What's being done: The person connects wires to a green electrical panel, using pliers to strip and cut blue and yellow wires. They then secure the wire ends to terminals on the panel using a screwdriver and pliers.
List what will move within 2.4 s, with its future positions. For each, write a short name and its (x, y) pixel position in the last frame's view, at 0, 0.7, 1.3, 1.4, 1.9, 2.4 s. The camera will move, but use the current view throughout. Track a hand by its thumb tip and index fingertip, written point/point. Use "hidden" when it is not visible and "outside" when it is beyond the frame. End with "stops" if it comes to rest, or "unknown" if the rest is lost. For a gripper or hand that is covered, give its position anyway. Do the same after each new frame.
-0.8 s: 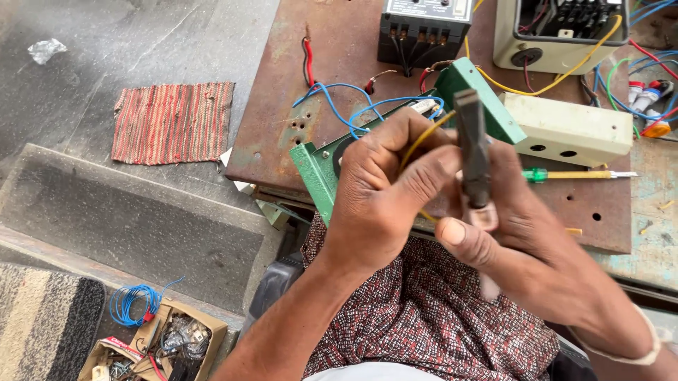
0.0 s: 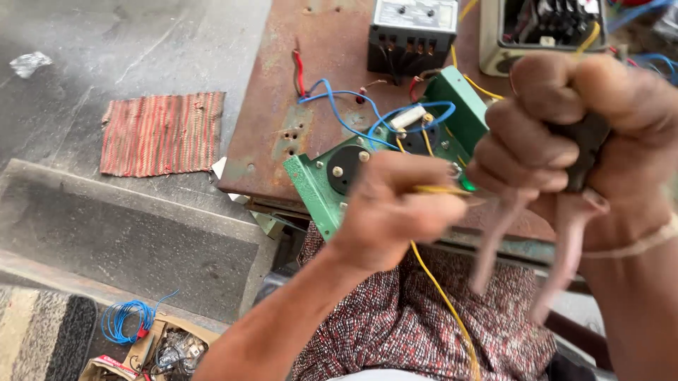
pliers with pink handles: (567, 185) (516, 212) (516, 205) stops
yellow wire: (415, 249) (425, 206) (425, 213) (424, 215) (437, 121) (411, 102)
blue wire: hidden hidden hidden (465, 149) (441, 170) (456, 168)
left hand: (447, 196)/(419, 223) (449, 136)/(467, 145) (448, 145)/(469, 159) (447, 148)/(468, 161) (408, 128)/(422, 106) (433, 165)/(451, 143)
right hand: (556, 72)/(558, 115) (468, 230)/(480, 199) (490, 150)/(478, 109) (484, 150)/(473, 133) (473, 168)/(490, 142) (480, 159)/(497, 136)

